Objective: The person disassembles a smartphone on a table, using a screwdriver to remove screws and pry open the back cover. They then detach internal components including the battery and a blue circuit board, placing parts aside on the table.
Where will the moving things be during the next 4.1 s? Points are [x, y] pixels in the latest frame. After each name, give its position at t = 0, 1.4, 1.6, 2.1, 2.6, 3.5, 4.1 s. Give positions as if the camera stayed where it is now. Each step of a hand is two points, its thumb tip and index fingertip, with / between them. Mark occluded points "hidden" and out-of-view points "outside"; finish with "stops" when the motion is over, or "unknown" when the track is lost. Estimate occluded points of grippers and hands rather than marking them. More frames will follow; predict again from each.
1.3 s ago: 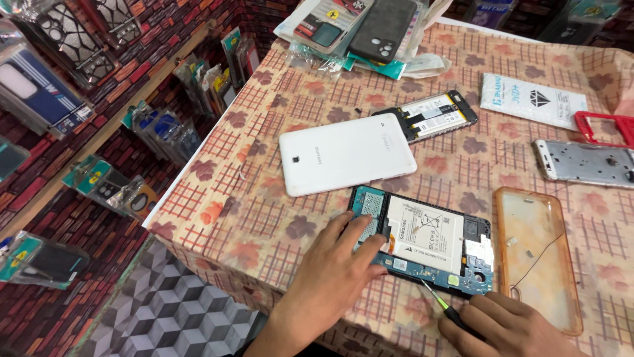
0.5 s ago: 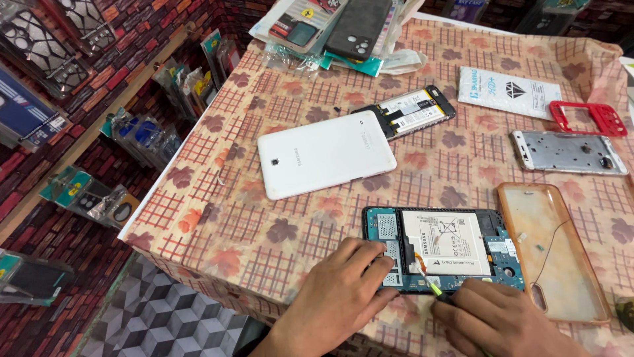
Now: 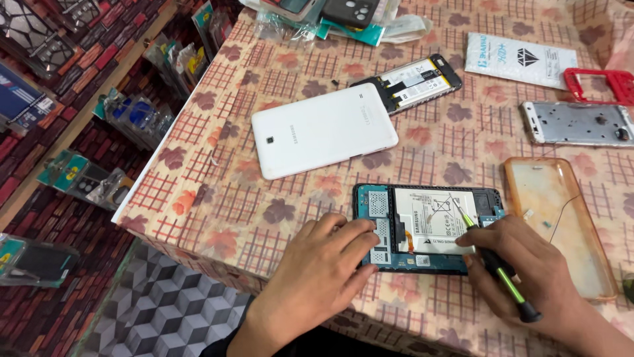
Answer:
green and black screwdriver: [492, 261] [509, 263] [520, 258] [507, 253] [507, 243] [518, 242] [473, 298]
left hand: [372, 272]/[370, 240] [377, 268]/[381, 248] [377, 267]/[381, 247] [378, 266]/[383, 235] [371, 260]/[380, 238] [367, 267]/[377, 248] [353, 265]/[367, 232]
right hand: [476, 260]/[472, 244] [509, 266]/[479, 265] [497, 255]/[474, 258] [498, 252]/[470, 257] [503, 241]/[474, 248] [506, 238]/[478, 247] [454, 309]/[441, 288]

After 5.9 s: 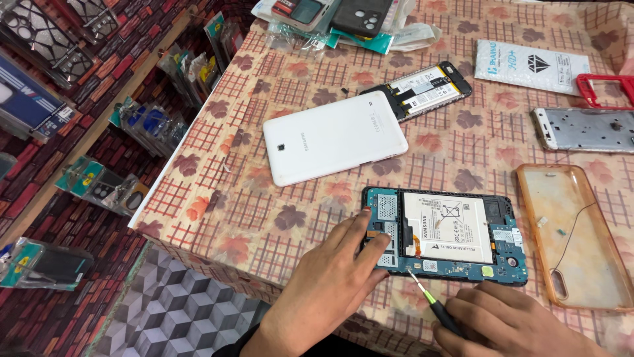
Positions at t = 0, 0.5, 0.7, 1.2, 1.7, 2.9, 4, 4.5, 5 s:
green and black screwdriver: [442, 314] [433, 315] [430, 314] [427, 312] [432, 314] [434, 319] [549, 266] [553, 226] [545, 226]
left hand: [383, 277]/[381, 234] [346, 271]/[380, 221] [345, 271]/[379, 223] [357, 270]/[378, 228] [382, 271]/[383, 231] [381, 274]/[392, 246] [379, 269]/[385, 236] [383, 272]/[386, 242] [386, 271]/[387, 240]
right hand: [464, 341]/[442, 329] [453, 345]/[429, 325] [447, 347]/[428, 326] [447, 326]/[422, 319] [463, 331]/[433, 325] [460, 347]/[439, 332] [543, 266]/[517, 256] [557, 203]/[530, 235] [555, 203]/[518, 236]

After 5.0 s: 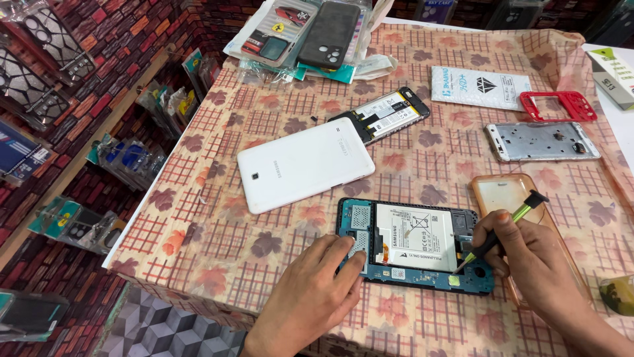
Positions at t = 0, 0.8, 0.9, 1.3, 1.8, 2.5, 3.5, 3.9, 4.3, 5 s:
green and black screwdriver: [498, 234] [532, 231] [544, 231] [550, 242] [551, 214] [526, 221] [522, 222] [523, 221] [539, 220] [515, 221]
blue circuit board: [410, 276] [413, 271] [409, 270] [403, 272] [315, 219] [293, 206] [312, 204] [380, 228] [422, 255] [432, 263]
left hand: [358, 288]/[357, 257] [355, 285]/[360, 249] [352, 285]/[358, 245] [354, 287]/[359, 248] [311, 239]/[306, 227] [328, 258]/[326, 235] [340, 265]/[333, 235] [355, 272]/[349, 243] [370, 287]/[372, 253] [371, 282]/[367, 257]
right hand: [503, 213]/[478, 245] [557, 217]/[510, 232] [573, 224]/[520, 233] [593, 241]/[537, 249] [590, 233]/[548, 215] [558, 210]/[509, 213] [548, 210]/[501, 217] [545, 210]/[497, 216] [551, 209]/[510, 199] [491, 230]/[490, 214]

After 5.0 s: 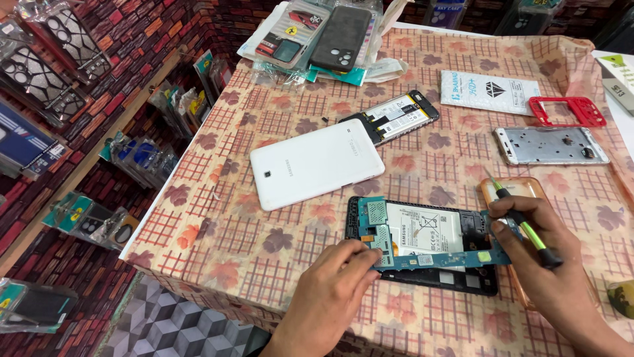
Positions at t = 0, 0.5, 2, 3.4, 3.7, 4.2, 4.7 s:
green and black screwdriver: [521, 220] [502, 226] [495, 231] [520, 238] [519, 239] [515, 237] [506, 236]
blue circuit board: [438, 260] [432, 264] [432, 266] [439, 268] [437, 269] [429, 259] [419, 256]
left hand: [377, 278]/[374, 254] [363, 274]/[349, 218] [348, 241]/[352, 213] [360, 268]/[364, 248] [365, 269]/[366, 251] [356, 262]/[355, 250] [351, 261]/[355, 248]
right hand: [497, 229]/[496, 213] [482, 235]/[480, 215] [476, 243]/[473, 220] [500, 264]/[495, 220] [501, 266]/[493, 223] [505, 253]/[489, 221] [495, 248]/[478, 222]

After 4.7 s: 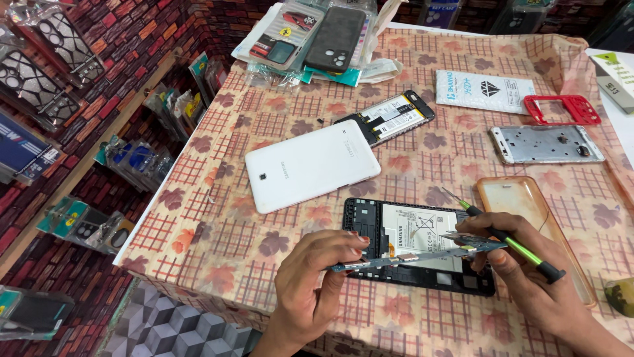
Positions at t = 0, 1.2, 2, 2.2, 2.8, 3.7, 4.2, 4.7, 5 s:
green and black screwdriver: [503, 237] [501, 241] [536, 248] [553, 263] [545, 261] [538, 263] [548, 263] [552, 260] [553, 262]
blue circuit board: [416, 258] [398, 235] [394, 232] stops
left hand: [347, 264]/[351, 251] [339, 238]/[350, 220] [335, 234]/[348, 216] [337, 234]/[345, 216] stops
right hand: [492, 248]/[475, 223] [484, 246]/[470, 229] [511, 242]/[512, 223] [532, 264]/[515, 241] [522, 261]/[507, 242] [505, 257]/[499, 241] [517, 256]/[505, 243] [525, 253]/[513, 239] [532, 262]/[518, 244]

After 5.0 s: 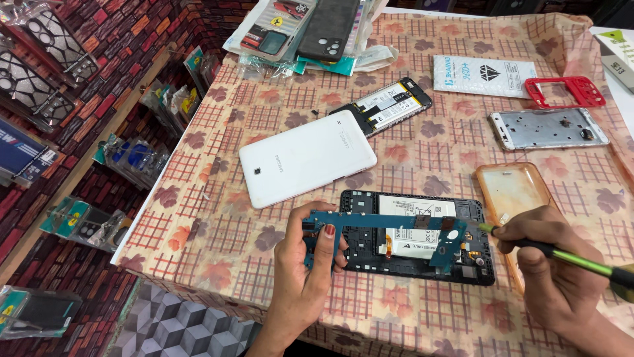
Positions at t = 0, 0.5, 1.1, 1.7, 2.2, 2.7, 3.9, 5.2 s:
green and black screwdriver: [551, 251] [546, 250] [537, 252] [553, 257] [546, 257] [549, 239] [540, 268] [558, 274]
left hand: [332, 227]/[335, 212] [332, 225]/[335, 211] [333, 226]/[335, 210] [347, 235]/[333, 216] [346, 234]/[331, 215] [344, 236]/[329, 216] [348, 239]/[333, 216] [349, 240]/[334, 222]
right hand: [528, 252]/[515, 234] [525, 248]/[511, 228] [515, 252]/[500, 233] [527, 259]/[505, 240] [525, 257]/[510, 235] [529, 241]/[505, 226] [513, 258]/[507, 246] [531, 266]/[514, 254]

